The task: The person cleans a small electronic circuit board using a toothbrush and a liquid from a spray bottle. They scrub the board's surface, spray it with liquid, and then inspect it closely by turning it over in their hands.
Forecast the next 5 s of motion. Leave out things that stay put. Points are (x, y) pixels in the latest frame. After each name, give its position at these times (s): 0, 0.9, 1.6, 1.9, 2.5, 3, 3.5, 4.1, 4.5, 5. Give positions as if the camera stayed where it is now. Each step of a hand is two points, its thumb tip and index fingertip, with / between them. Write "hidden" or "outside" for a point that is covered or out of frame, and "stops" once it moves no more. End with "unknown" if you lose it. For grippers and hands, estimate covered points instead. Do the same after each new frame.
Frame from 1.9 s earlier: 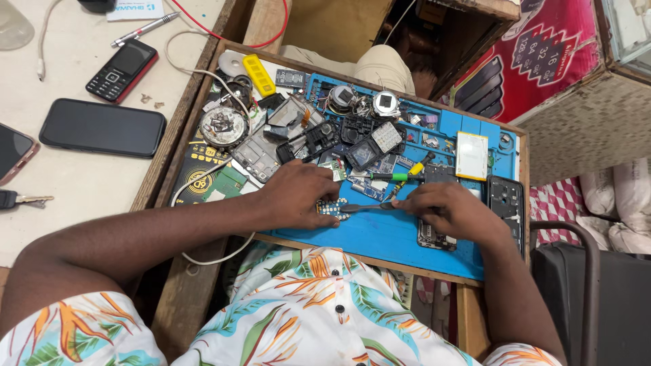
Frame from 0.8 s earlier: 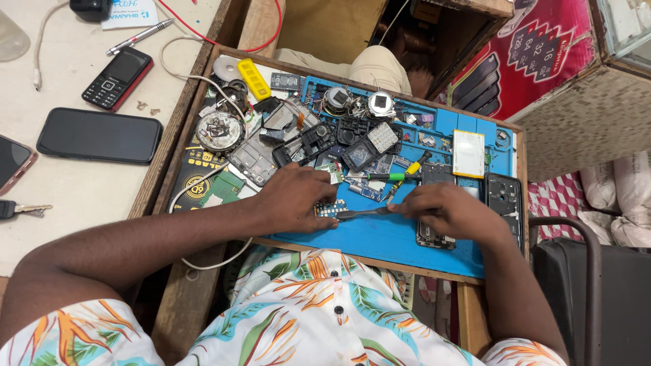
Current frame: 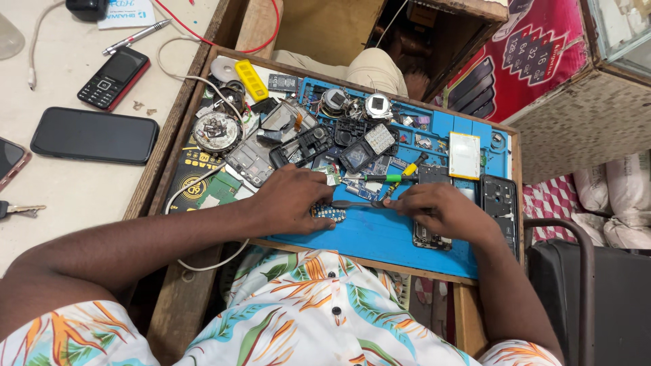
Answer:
left hand: (329, 228)/(321, 205) (326, 228)/(320, 202) (328, 228)/(320, 202) (328, 229)/(321, 202) (328, 228)/(339, 181) stops
right hand: (416, 218)/(399, 209) (414, 220)/(397, 215) (411, 212)/(386, 204) (412, 212)/(386, 201) (410, 218)/(382, 206) (413, 219)/(385, 211) (408, 216)/(382, 208) (411, 219)/(388, 210) (414, 218)/(392, 209) (405, 220)/(377, 209)

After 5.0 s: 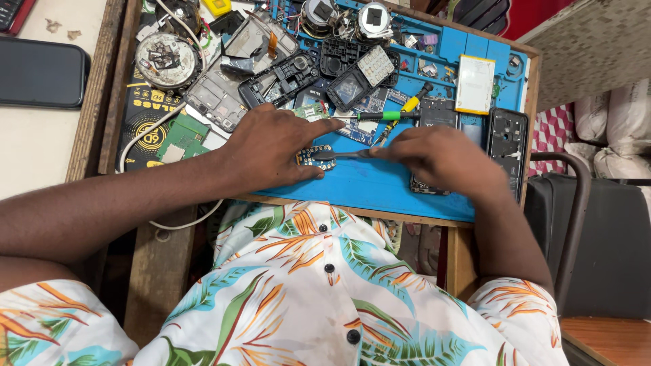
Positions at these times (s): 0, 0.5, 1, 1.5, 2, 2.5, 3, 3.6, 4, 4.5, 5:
dark toothbrush: (365, 154) (359, 156) (379, 154) (371, 158) (361, 150) (376, 156) (371, 159) (378, 156) (390, 152) (377, 152) (369, 148)
right hand: (407, 166)/(376, 152) (406, 169)/(376, 157) (419, 166)/(391, 157) (415, 168)/(387, 158) (408, 162)/(378, 149) (416, 170)/(390, 159) (420, 166)/(389, 154) (427, 165)/(403, 152) (435, 161)/(408, 149) (426, 162)/(397, 152) (415, 161)/(383, 146)

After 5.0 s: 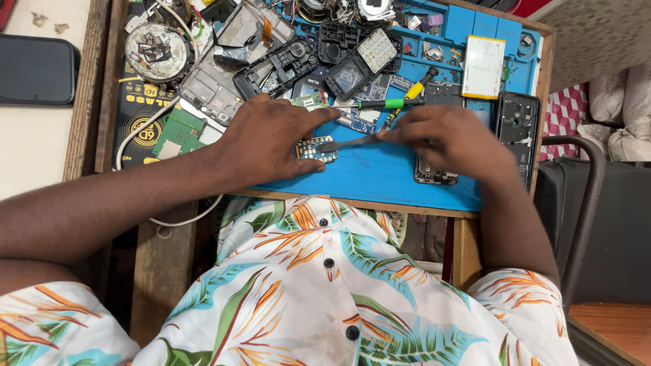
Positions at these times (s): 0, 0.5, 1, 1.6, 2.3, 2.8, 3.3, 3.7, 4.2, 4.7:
left hand: (319, 172)/(335, 114) (321, 173)/(337, 114) (320, 173)/(321, 131) (323, 172)/(319, 136) stops
right hand: (418, 151)/(384, 137) (416, 153)/(384, 143) (410, 154)/(383, 138) (415, 161)/(389, 154) (398, 154)/(384, 137) (395, 153)/(382, 133) stops

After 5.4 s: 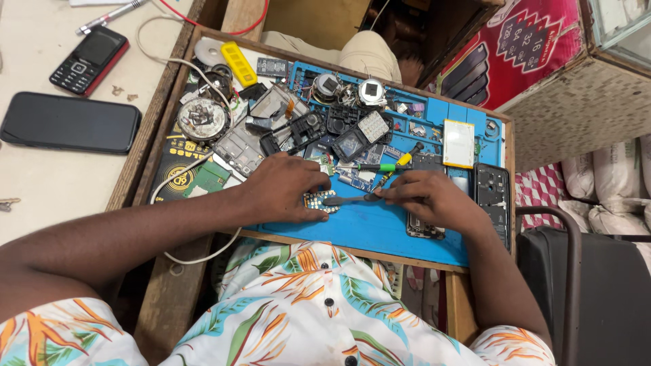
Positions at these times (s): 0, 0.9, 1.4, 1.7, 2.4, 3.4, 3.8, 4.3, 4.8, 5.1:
dark toothbrush: (370, 196) (365, 201) (370, 194) (371, 196) (374, 194) (362, 202) (370, 199) (357, 202) (368, 196) (369, 192)

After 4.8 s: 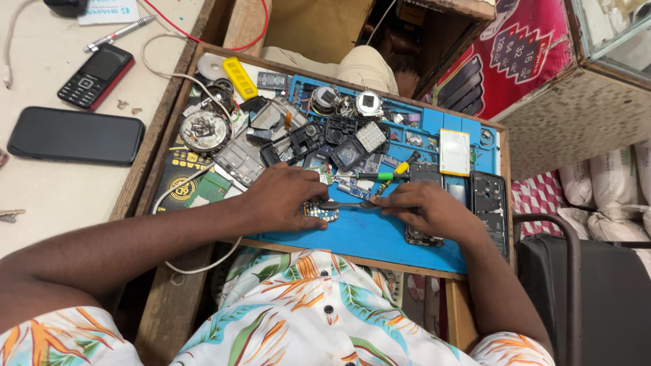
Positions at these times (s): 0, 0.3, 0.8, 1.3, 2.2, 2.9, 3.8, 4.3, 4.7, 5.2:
dark toothbrush: (365, 204) (366, 201) (361, 209) (368, 212) (371, 212) (376, 196) (400, 173) (380, 177) (376, 195) (376, 194)
small blue keypad circuit board: (314, 210) (314, 210) (314, 210) (314, 209) (314, 209) (313, 210) (321, 197) (318, 194) (316, 202) (313, 211)
left hand: (321, 229)/(318, 202) (321, 229)/(316, 203) (321, 229)/(317, 201) (320, 230)/(317, 201) (321, 230)/(316, 203) (320, 228)/(315, 203) (323, 193)/(326, 188) (318, 188)/(330, 161) (317, 201)/(326, 167) (318, 215)/(323, 179)
right hand: (391, 217)/(373, 203) (398, 214)/(378, 203) (389, 221)/(363, 209) (400, 221)/(381, 210) (403, 222)/(384, 212) (406, 211)/(384, 196) (404, 184)/(398, 167) (400, 193)/(389, 175) (405, 208)/(384, 194) (407, 206)/(388, 192)

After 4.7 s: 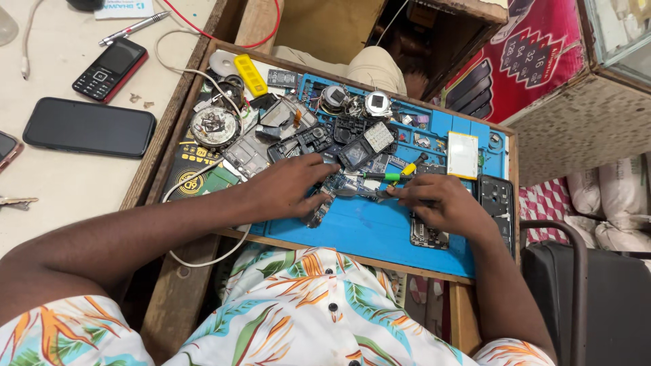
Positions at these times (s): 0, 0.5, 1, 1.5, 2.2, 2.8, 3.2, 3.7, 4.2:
dark toothbrush: (384, 194) (383, 194) (382, 197) (386, 192) (376, 196) (382, 199) (372, 215) (377, 200) (383, 197)
small blue keypad circuit board: (323, 200) (321, 209) (321, 213) (322, 215) (319, 217) stops
left hand: (325, 199)/(334, 166) (325, 213)/(331, 178) (327, 215)/(336, 183) (327, 218)/(335, 187) (324, 219)/(331, 186) (322, 219)/(337, 195) (318, 223)/(338, 204) stops
right hand: (412, 208)/(391, 193) (414, 206)/(396, 192) (419, 209)/(401, 198) (417, 205)/(398, 196) (412, 211)/(390, 198) (416, 209)/(397, 198) (411, 217)/(388, 210) (409, 205)/(386, 194) (409, 206)/(387, 190)

